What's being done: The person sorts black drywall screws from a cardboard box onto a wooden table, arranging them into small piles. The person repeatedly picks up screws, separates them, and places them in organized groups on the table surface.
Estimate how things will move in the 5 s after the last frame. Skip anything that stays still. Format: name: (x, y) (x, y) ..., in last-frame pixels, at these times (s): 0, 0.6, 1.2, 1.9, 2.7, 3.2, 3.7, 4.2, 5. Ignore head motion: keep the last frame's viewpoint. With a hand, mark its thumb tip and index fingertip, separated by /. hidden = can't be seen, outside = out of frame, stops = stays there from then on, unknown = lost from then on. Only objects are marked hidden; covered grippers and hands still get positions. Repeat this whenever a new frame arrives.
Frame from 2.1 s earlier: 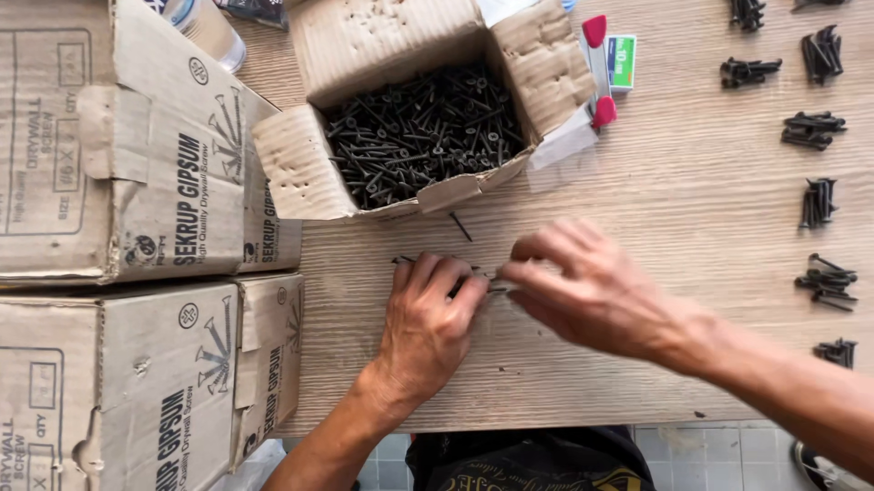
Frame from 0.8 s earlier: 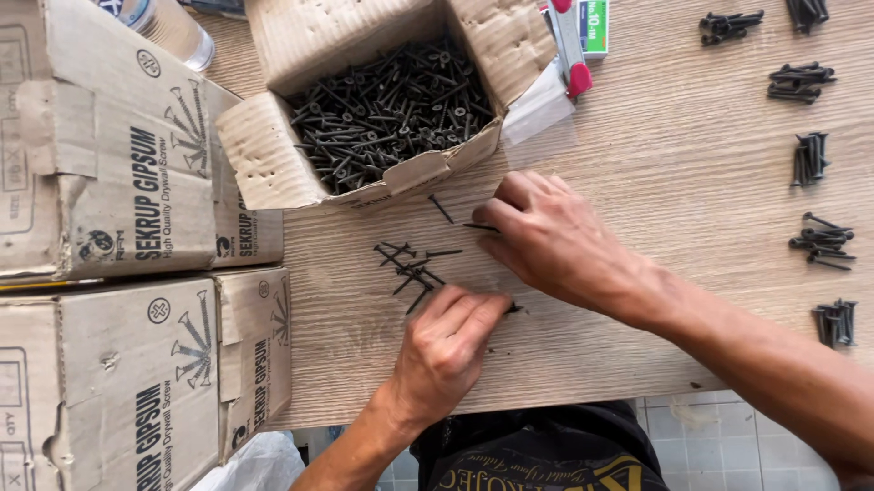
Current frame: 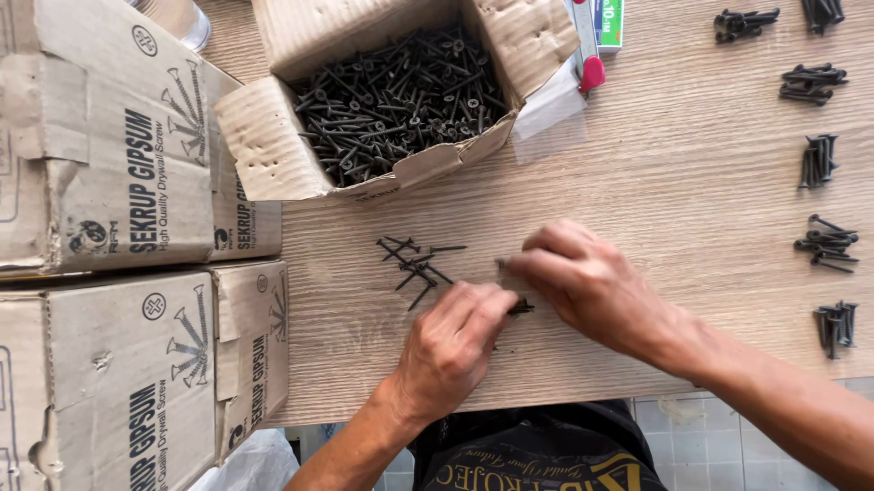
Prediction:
bundle of black screws: hidden hidden hidden hidden (416, 268) (480, 238) (481, 244) (487, 244) (479, 247)
left hand: (494, 307)/(512, 294) (512, 319)/(520, 329) (455, 301)/(446, 287) (413, 302)/(402, 307) (370, 307)/(388, 285) (400, 300)/(412, 276) (463, 267)/(466, 260) (468, 262)/(468, 227) (453, 266)/(466, 230)
right hand: (516, 271)/(509, 263) (484, 256)/(471, 248) (471, 241)/(479, 239) (477, 251)/(491, 249) (452, 265)/(450, 276) (503, 236)/(512, 236) (500, 244)/(508, 238) (508, 249)/(506, 236) (482, 253)/(486, 243)

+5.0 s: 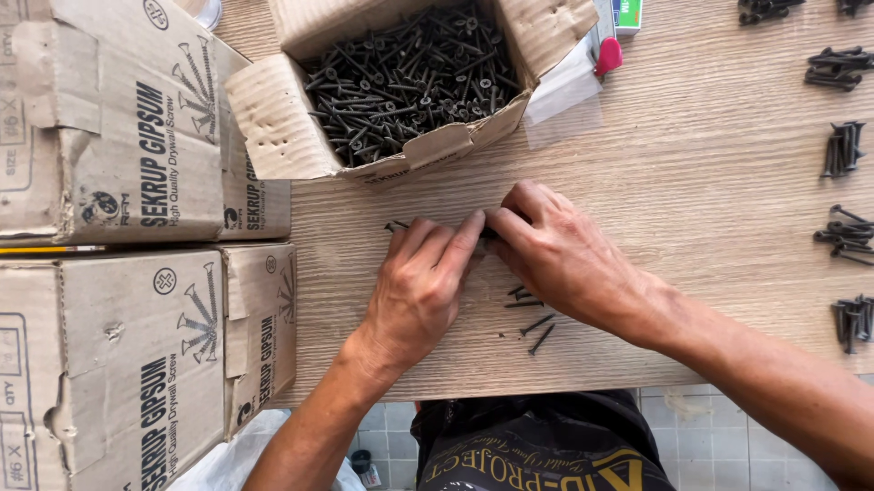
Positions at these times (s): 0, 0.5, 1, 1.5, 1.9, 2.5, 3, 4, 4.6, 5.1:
bundle of black screws: (489, 232) (529, 299) (537, 320) (611, 258) (753, 60) (765, 69) stops
left hand: (463, 250)/(477, 214) (547, 373)/(507, 274) (533, 329)/(532, 301) (598, 283)/(610, 249) (700, 134)/(744, 68) (699, 127)/(751, 48) (687, 133)/(749, 48) (394, 246)/(396, 200) (410, 294)/(392, 284) (451, 273)/(435, 257)
right hand: (492, 238)/(497, 229) (535, 341)/(517, 278) (547, 328)/(539, 302) (621, 268)/(626, 240) (743, 70)/(764, 88) (736, 79)/(778, 60) (734, 80)/(777, 67) (413, 253)/(414, 228) (545, 231)/(518, 231) (452, 184)/(457, 186)

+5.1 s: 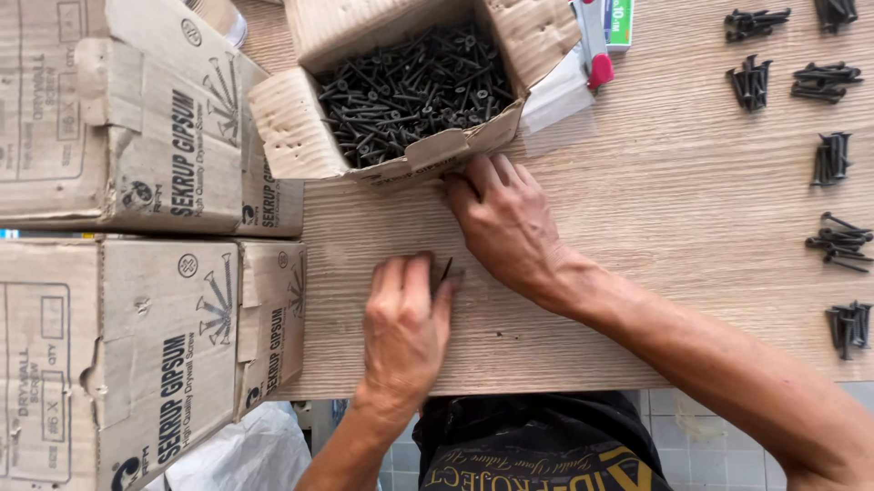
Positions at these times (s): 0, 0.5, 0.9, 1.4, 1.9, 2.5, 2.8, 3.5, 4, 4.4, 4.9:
small bundle of black screws: hidden (501, 302) (533, 310) (534, 308) (535, 311) (542, 303) (546, 305) (546, 307) (531, 307) stops
few loose black screws: hidden hidden hidden hidden hidden hidden hidden (429, 65) (456, 240) stops
left hand: (451, 274)/(435, 259) (459, 275)/(464, 262) (518, 304)/(523, 283) (527, 314)/(538, 281) (519, 303)/(515, 258) (524, 352)/(531, 300) (523, 303)/(541, 303) (527, 306)/(537, 296) (454, 266)/(438, 228) (452, 268)/(443, 226) (443, 261)/(419, 212)
right hand: (452, 189)/(457, 192) (527, 294)/(513, 297) (551, 312)/(539, 295) (549, 314)/(538, 290) (413, 132)/(374, 68) (433, 126)/(391, 83) (442, 109)/(444, 113) (430, 89)/(427, 75) (470, 242)/(459, 249) (492, 222)/(472, 222) (393, 172)/(335, 84)

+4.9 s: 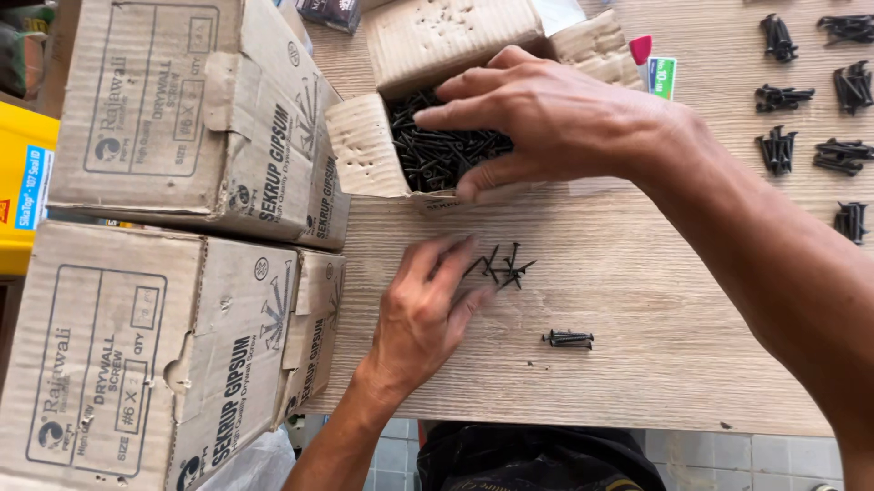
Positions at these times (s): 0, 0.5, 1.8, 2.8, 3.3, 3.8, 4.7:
left hand: (488, 286)/(472, 238) (435, 213)/(412, 179) (432, 221)/(413, 187) (435, 222)/(417, 191) (484, 217)/(397, 120) (486, 210)/(370, 104) (487, 210)/(394, 104)
right hand: (460, 199)/(413, 113) (422, 182)/(390, 117) (427, 179)/(428, 120) (429, 189)/(419, 127) (438, 189)/(431, 137) (444, 193)/(416, 132) (447, 188)/(406, 125)

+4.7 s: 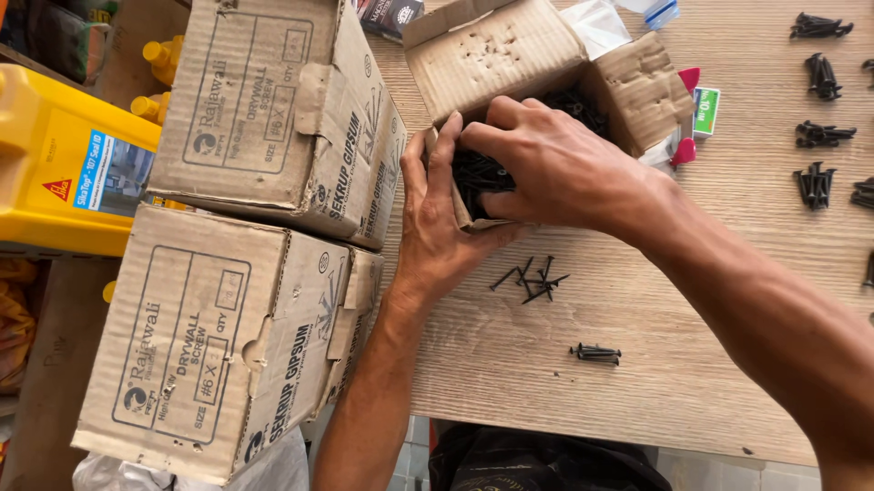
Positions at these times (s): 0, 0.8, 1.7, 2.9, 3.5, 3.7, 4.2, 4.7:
large handful of black screws: (481, 170) (503, 140) (526, 110) (536, 248) (535, 256) (534, 257) (552, 263) (517, 264)
left hand: (529, 224)/(450, 118) (559, 247)/(459, 113) (527, 134)/(511, 72) (510, 264)/(513, 230) (511, 259)/(524, 228) (516, 264)/(530, 230) (528, 296)/(522, 251) (538, 295)/(525, 236)
right hand: (490, 200)/(456, 138) (503, 160)/(494, 109) (524, 71)/(517, 82) (519, 236)/(523, 230) (522, 251)/(527, 221) (523, 263)/(526, 226) (595, 281)/(589, 242) (545, 291)/(530, 252)

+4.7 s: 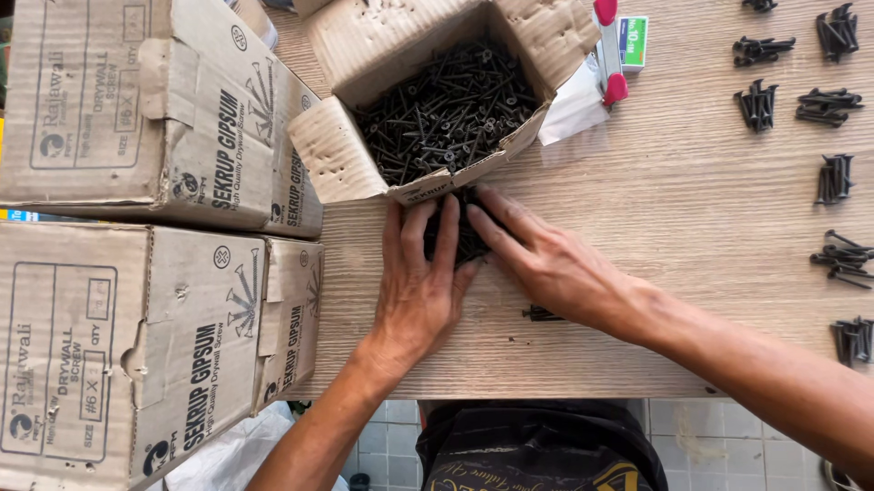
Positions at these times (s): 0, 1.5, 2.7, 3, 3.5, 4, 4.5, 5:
large handful of black screws: (456, 232) (444, 216) stops
small cluster of black screws: hidden (576, 240) (602, 248) (599, 250) (603, 255) (604, 275) (574, 264) (564, 259)
left hand: (483, 261)/(460, 201) (512, 272)/(513, 256) (575, 231)/(564, 241) (578, 238)/(581, 239) (585, 265)/(567, 250) (579, 263)/(554, 229) (539, 242)/(567, 224) (531, 266)/(556, 244)
right hand: (491, 256)/(469, 217) (599, 257)/(585, 245) (614, 256)/(619, 243) (624, 251)/(610, 242) (629, 259)/(617, 256) (633, 280)/(612, 263) (606, 260)/(577, 258) (573, 269)/(570, 242)

